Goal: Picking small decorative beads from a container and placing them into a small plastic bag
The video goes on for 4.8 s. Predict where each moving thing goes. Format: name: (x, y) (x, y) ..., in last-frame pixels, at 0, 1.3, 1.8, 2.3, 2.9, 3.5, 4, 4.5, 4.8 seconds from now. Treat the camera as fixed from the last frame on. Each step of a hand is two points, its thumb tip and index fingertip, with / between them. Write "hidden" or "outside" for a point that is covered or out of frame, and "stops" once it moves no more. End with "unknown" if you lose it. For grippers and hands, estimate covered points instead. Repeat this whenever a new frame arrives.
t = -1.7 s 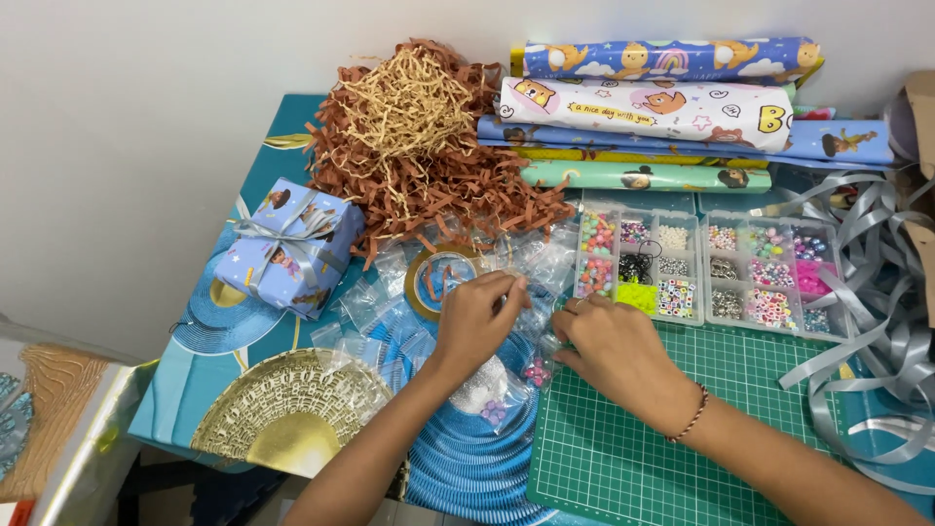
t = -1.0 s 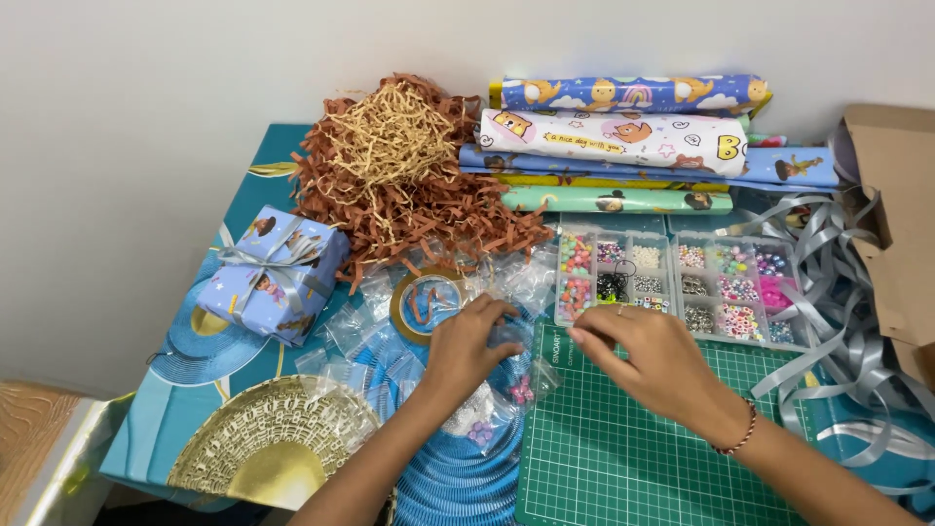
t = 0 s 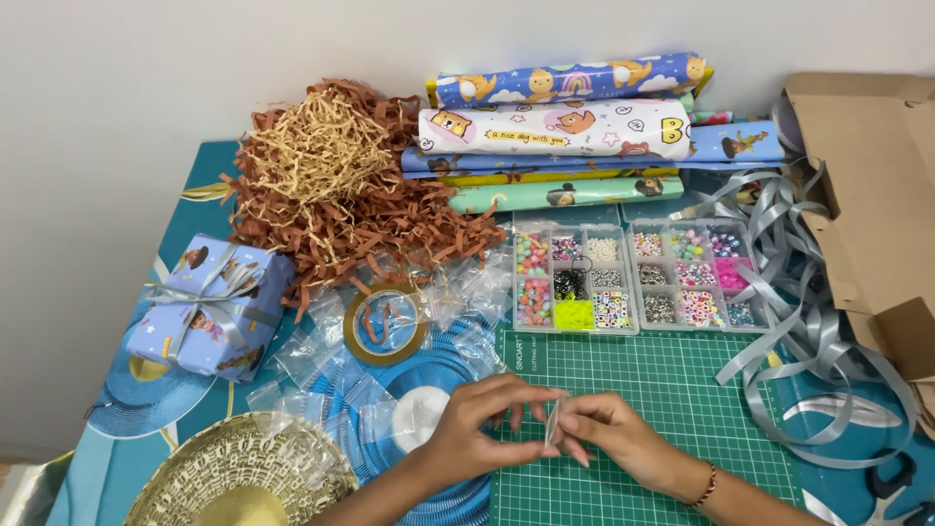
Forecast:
small clear zip bag (blue beads): (555, 424) (557, 458) (550, 454) (550, 447) (552, 418) (542, 402) stops
left hand: (556, 449)/(558, 393) (562, 491)/(568, 453) (562, 484)/(561, 445) (567, 461)/(556, 450) (558, 445)/(561, 399) (554, 427)/(556, 381) stops
right hand: (562, 419)/(552, 444) (590, 502)/(556, 466) (593, 513)/(559, 467) (582, 497)/(555, 455) (602, 428)/(582, 401) (736, 245)/(739, 241) (743, 230)/(744, 234) (560, 410)/(554, 394) (560, 414)/(547, 393)

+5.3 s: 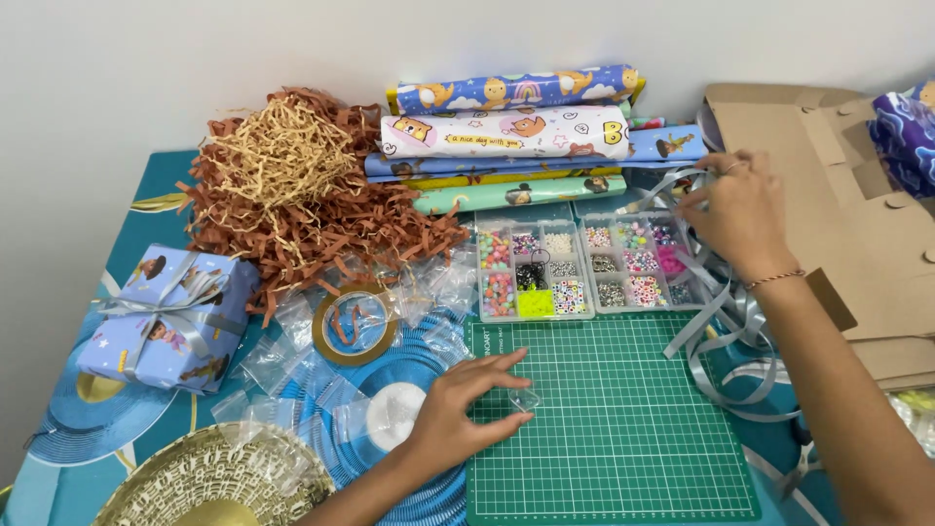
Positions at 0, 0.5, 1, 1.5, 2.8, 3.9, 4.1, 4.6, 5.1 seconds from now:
small clear zip bag (blue beads): (522, 397) (516, 388) (512, 383) (507, 374) (512, 372) (514, 382) (513, 383) (506, 379) (504, 382)
left hand: (531, 418)/(530, 384) (528, 412)/(524, 370) (525, 407)/(521, 362) (517, 394)/(517, 352) (517, 396)/(516, 352) (508, 393)/(526, 377) (514, 387)/(524, 379) (503, 372)/(502, 365) (504, 371)/(501, 367)
right hand: (677, 209)/(681, 208) (675, 222)/(673, 220) (534, 392)/(525, 372) (559, 334)/(555, 314) (604, 271)/(602, 261) (523, 377)/(513, 366) (522, 382)/(513, 373) (520, 375)/(506, 356) (518, 370)/(505, 351)

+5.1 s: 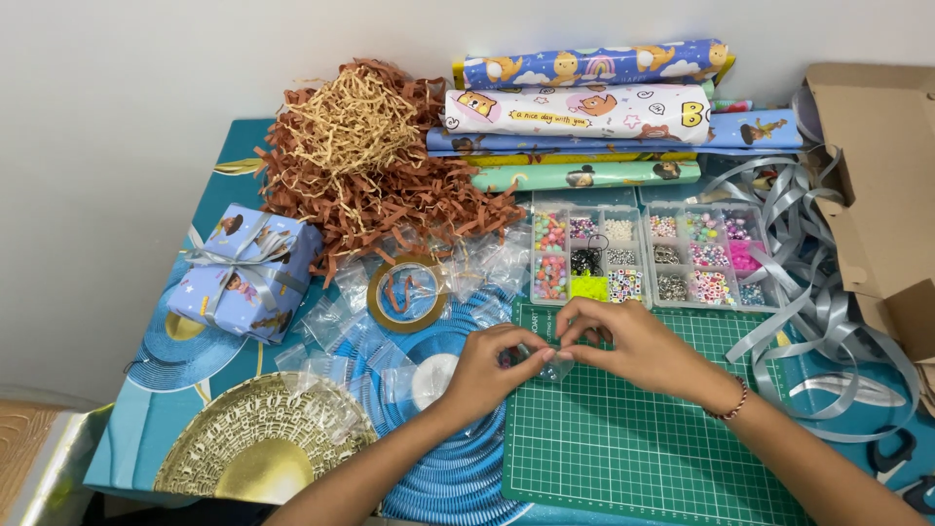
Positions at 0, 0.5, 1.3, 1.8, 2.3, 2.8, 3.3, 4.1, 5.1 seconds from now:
small clear zip bag (pink beads): hidden hidden hidden (507, 279) (530, 307) (552, 337) (540, 350) (538, 355) (567, 389)
left hand: (553, 355)/(550, 352) (550, 351)/(548, 350) (498, 297)/(500, 298) (511, 294)/(521, 270) (526, 324)/(535, 321) (531, 341)/(531, 281) (550, 377)/(553, 324) (557, 385)/(556, 338) (553, 380)/(551, 395)
right hand: (567, 357)/(556, 336) (566, 356)/(555, 324) (562, 358)/(557, 347) (558, 350)/(556, 344) (568, 309)/(545, 312) (561, 322)/(541, 328) (549, 339)/(532, 331) (577, 330)/(556, 340) (554, 375)/(558, 368)

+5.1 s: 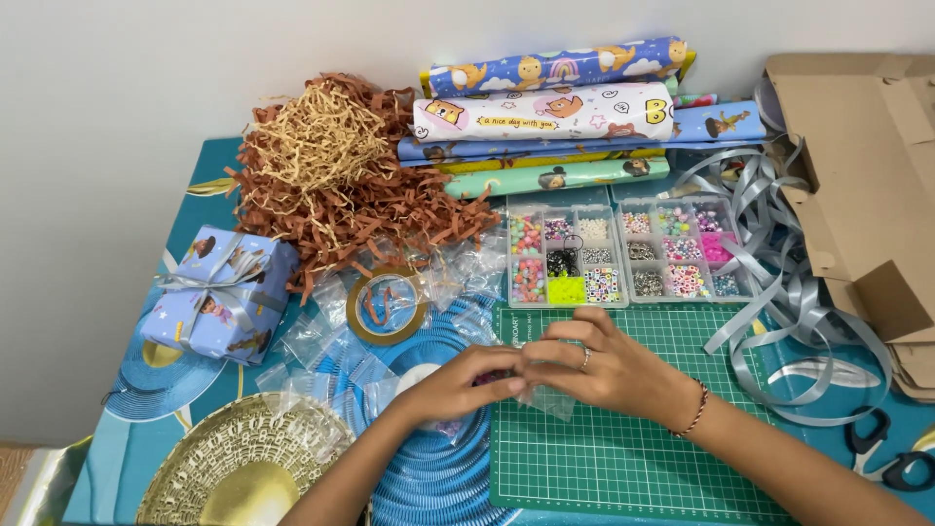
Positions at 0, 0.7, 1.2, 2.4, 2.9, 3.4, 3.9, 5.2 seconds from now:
small clear zip bag (pink beads): (545, 392) (520, 380) (522, 377) (529, 385) (522, 378) (531, 381) (538, 376) (540, 376)
left hand: (530, 384)/(530, 398) (525, 390)/(538, 355) (529, 402)/(531, 361) (545, 415)/(546, 367) (540, 396)/(541, 364) (543, 412)/(549, 360) (550, 409)/(557, 371) (553, 406)/(558, 368)
right hand: (531, 378)/(535, 371) (532, 386)/(534, 381) (534, 381)/(543, 373) (543, 405)/(541, 396) (559, 390)/(543, 381) (573, 385)/(549, 391) (660, 275)/(645, 244) (804, 236)/(823, 211)

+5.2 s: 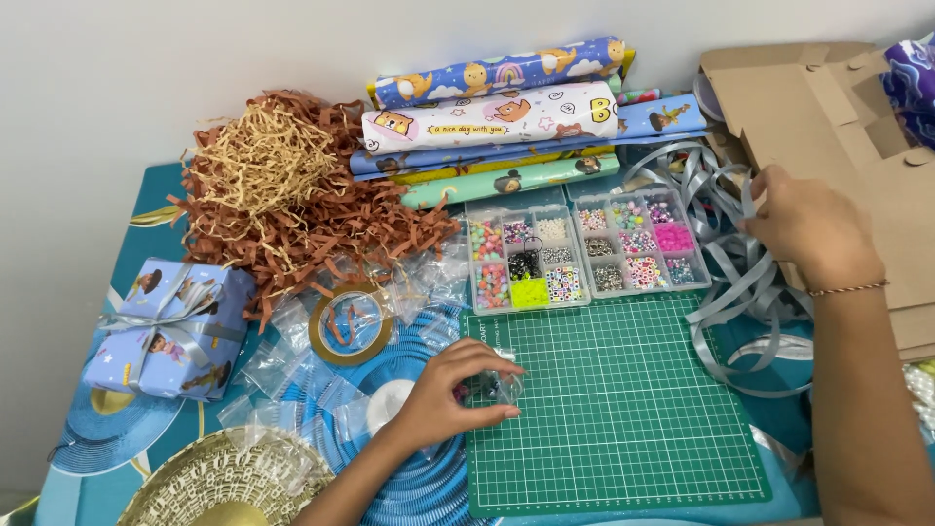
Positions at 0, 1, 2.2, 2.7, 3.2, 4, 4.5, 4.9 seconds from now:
tangled silver ribbon: (741, 263) (702, 262) stops
pinch of bright pink beads: hidden (664, 234) (572, 303) (523, 367) (520, 377) (514, 382) stops
right hand: (747, 222)/(762, 197) (669, 243)/(663, 231) (575, 315)/(562, 302) (523, 385)/(504, 370) (530, 393)/(505, 376) (519, 398)/(499, 390) (676, 223)/(668, 221) (656, 234)/(648, 236)

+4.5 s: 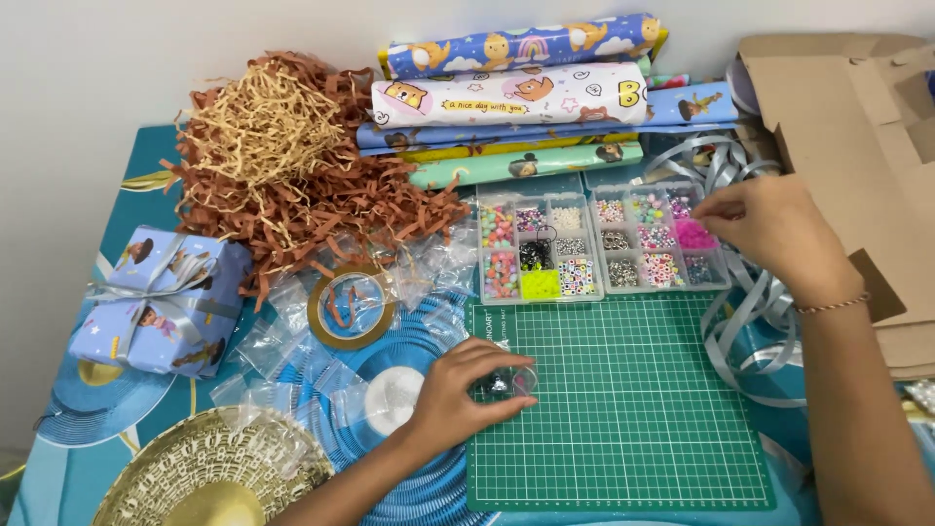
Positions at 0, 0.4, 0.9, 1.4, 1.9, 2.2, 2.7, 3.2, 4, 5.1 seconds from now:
pinch of bright pink beads: hidden hidden hidden hidden hidden hidden hidden hidden (690, 231) (538, 357)
right hand: (703, 221)/(695, 218) (680, 231)/(671, 232) (551, 357)/(541, 350) (532, 361)/(520, 356) (665, 270)/(653, 260) (691, 232)/(691, 218) (684, 246)/(688, 233) (681, 241)/(685, 231) (688, 235)/(693, 233) (538, 369)/(521, 357)

